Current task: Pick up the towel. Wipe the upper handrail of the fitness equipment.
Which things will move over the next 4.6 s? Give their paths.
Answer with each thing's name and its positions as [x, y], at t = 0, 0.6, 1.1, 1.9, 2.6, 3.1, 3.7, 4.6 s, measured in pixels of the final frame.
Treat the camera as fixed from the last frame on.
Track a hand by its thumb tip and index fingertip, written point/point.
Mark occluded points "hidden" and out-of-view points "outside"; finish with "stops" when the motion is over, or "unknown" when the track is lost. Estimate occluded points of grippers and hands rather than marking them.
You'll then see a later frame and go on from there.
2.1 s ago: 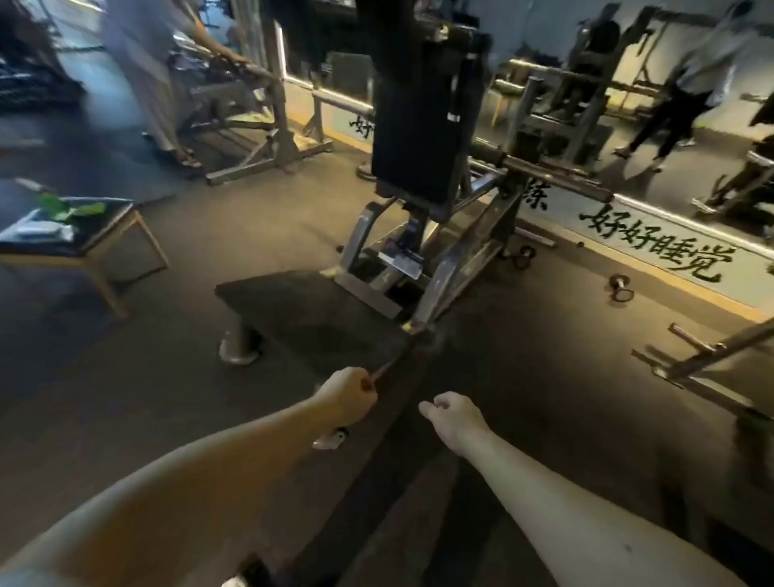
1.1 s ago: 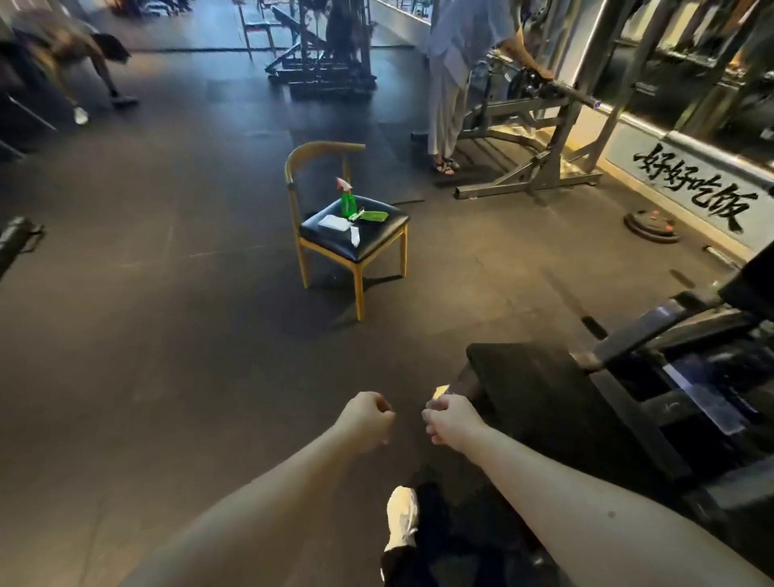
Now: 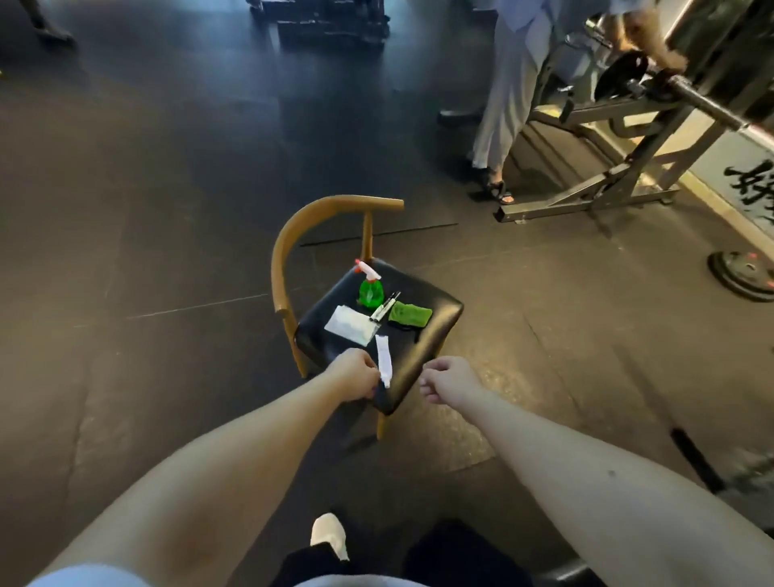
green towel with dark edging: [410, 316] [410, 316] [413, 315] [486, 304] outside outside outside outside
left hand: [372, 375]/[375, 380] [405, 302]/[405, 302] [400, 313]/[404, 307] [480, 287]/[488, 276] outside outside outside outside
right hand: [434, 380]/[426, 376] [434, 305]/[431, 304] [419, 315]/[422, 311] [488, 307]/[497, 314] outside outside outside outside

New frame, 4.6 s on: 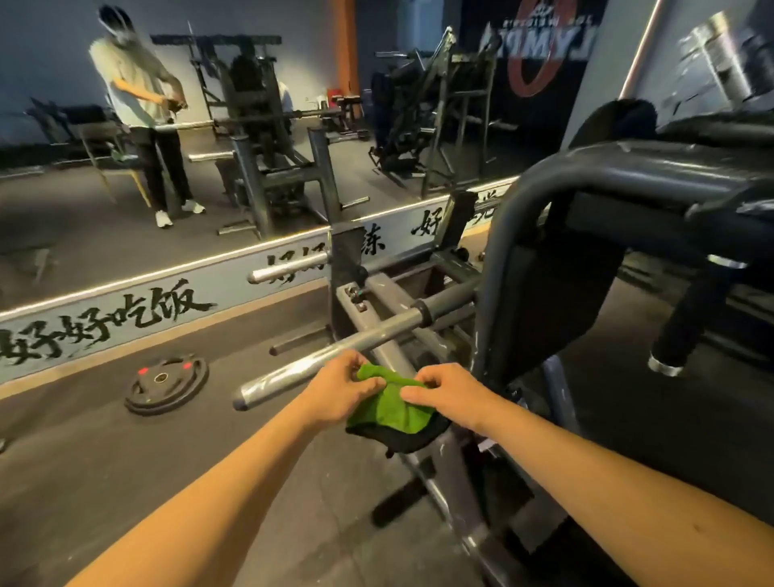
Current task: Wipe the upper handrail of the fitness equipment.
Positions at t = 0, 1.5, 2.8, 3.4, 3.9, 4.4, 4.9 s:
green towel with dark edging: [394, 409] [749, 57] outside outside hidden hidden hidden
left hand: [381, 382]/[369, 380] [645, 123]/[654, 102] outside outside outside outside outside
right hand: [399, 391]/[409, 402] [749, 68]/[743, 64] outside outside unknown

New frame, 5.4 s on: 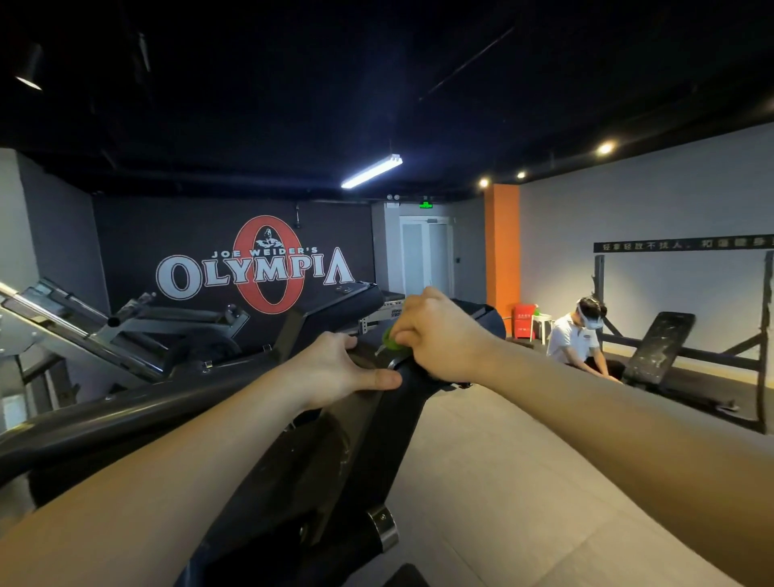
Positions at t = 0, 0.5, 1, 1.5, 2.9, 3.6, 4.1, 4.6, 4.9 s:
green towel with dark edging: [394, 340] [421, 337] [424, 321] [389, 326] [438, 306] [386, 352] [333, 415] [330, 461] [289, 431]
left hand: [407, 378]/[371, 341] [379, 399]/[372, 379] [380, 392]/[361, 396] [382, 394]/[362, 398] [378, 394]/[368, 395] [384, 394]/[360, 389] [301, 457]/[302, 424] [260, 494]/[246, 441] [260, 495]/[245, 447]
right hand: [405, 331]/[397, 353] [411, 320]/[403, 333] [405, 306]/[407, 314] [392, 322]/[385, 327] [439, 293]/[437, 306] [385, 334]/[366, 339] [328, 409]/[332, 403] [328, 455]/[313, 460] [294, 423]/[273, 421]

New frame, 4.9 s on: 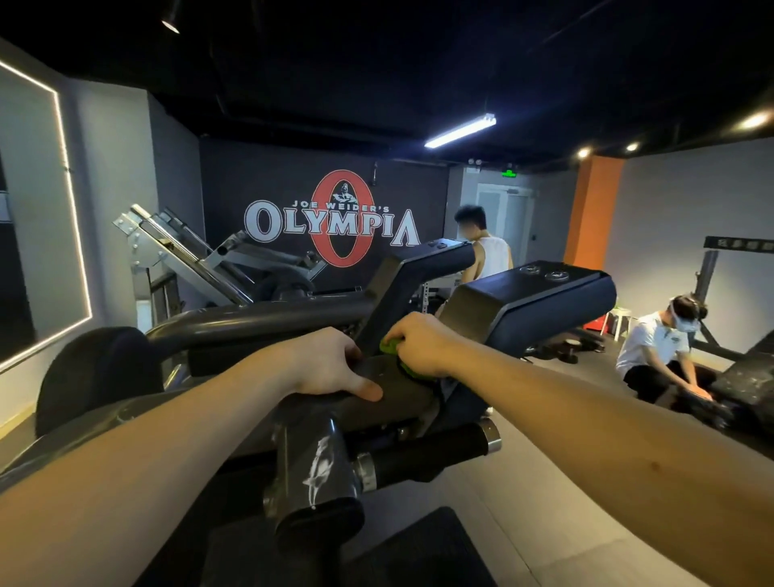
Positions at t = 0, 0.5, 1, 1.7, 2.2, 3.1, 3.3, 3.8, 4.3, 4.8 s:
green towel with dark edging: [398, 353] [385, 351] [389, 356] [351, 371] [346, 381] [357, 389] [386, 382] [372, 377] [348, 382] [336, 382]
left hand: [382, 393]/[363, 358] [385, 391]/[359, 353] [353, 388]/[327, 367] [350, 382]/[318, 366] [304, 389]/[280, 371] [300, 387]/[280, 369] [301, 388]/[277, 366] [305, 391]/[275, 366] [282, 393]/[257, 371] [213, 409]/[187, 376]
right hand: [404, 347]/[384, 343] [395, 347]/[381, 349] [392, 347]/[381, 350] [350, 359]/[327, 354] [348, 366]/[327, 354] [352, 367]/[339, 358] [387, 366]/[366, 350] [371, 361]/[350, 350] [337, 366]/[320, 355] [318, 373]/[304, 362]

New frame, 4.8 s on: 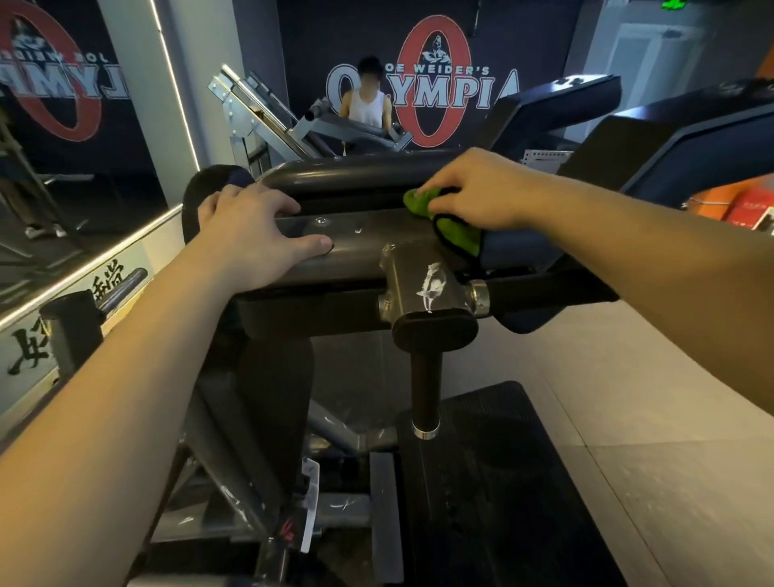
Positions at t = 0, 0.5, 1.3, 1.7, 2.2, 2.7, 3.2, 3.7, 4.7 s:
green towel with dark edging: [444, 219] [423, 224] [335, 229] [392, 222] [346, 239] [292, 250] [265, 268] [224, 270] [231, 558]
left hand: [326, 231]/[299, 202] [308, 240]/[283, 212] [261, 251]/[231, 221] [261, 253]/[229, 219] [229, 263]/[200, 232] [193, 277]/[174, 245] [178, 286]/[161, 257] [177, 290]/[161, 261] [144, 555]/[167, 501]
right hand: [427, 206]/[410, 196] [407, 215]/[386, 205] [317, 217]/[304, 219] [374, 210]/[361, 208] [346, 243]/[312, 215] [288, 249]/[252, 234] [265, 267]/[226, 253] [222, 267]/[189, 263] [230, 526]/[203, 514]

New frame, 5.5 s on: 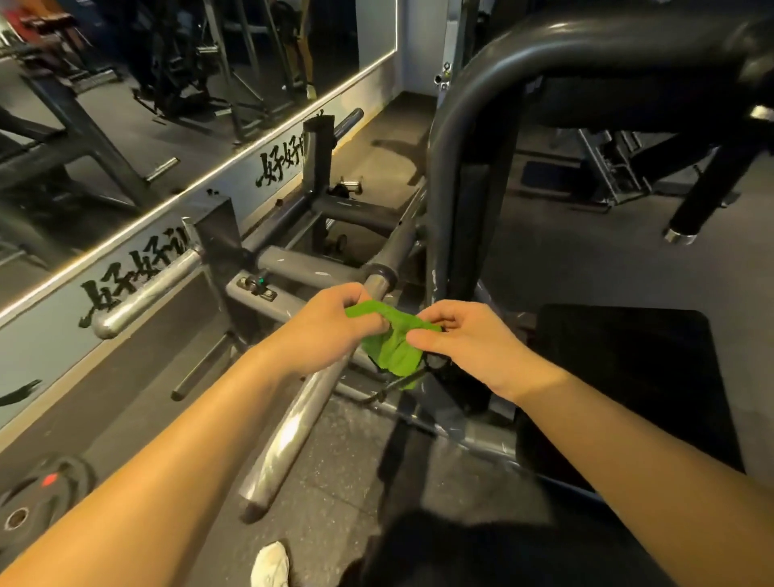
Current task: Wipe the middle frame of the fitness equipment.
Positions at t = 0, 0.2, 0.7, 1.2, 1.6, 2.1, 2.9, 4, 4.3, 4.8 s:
green towel with dark edging: [394, 338] [333, 321] [347, 289] [389, 253] [382, 204] [417, 122] [500, 38] [539, 4] [463, 69] [464, 68]
left hand: [386, 323]/[369, 321] [329, 308]/[313, 304] [352, 281]/[348, 283] [388, 240]/[391, 231] [386, 192]/[388, 189] [413, 99]/[416, 102] [466, 70]/[489, 40] [450, 97]/[469, 70] [450, 100]/[463, 85] [448, 100]/[462, 83]
right hand: [408, 339]/[408, 329] [354, 312]/[356, 308] [363, 286]/[383, 274] [398, 252]/[418, 246] [389, 200]/[408, 190] [426, 105]/[448, 91] [502, 22]/[517, 13] outside [456, 81]/[468, 67] [459, 80]/[471, 66]

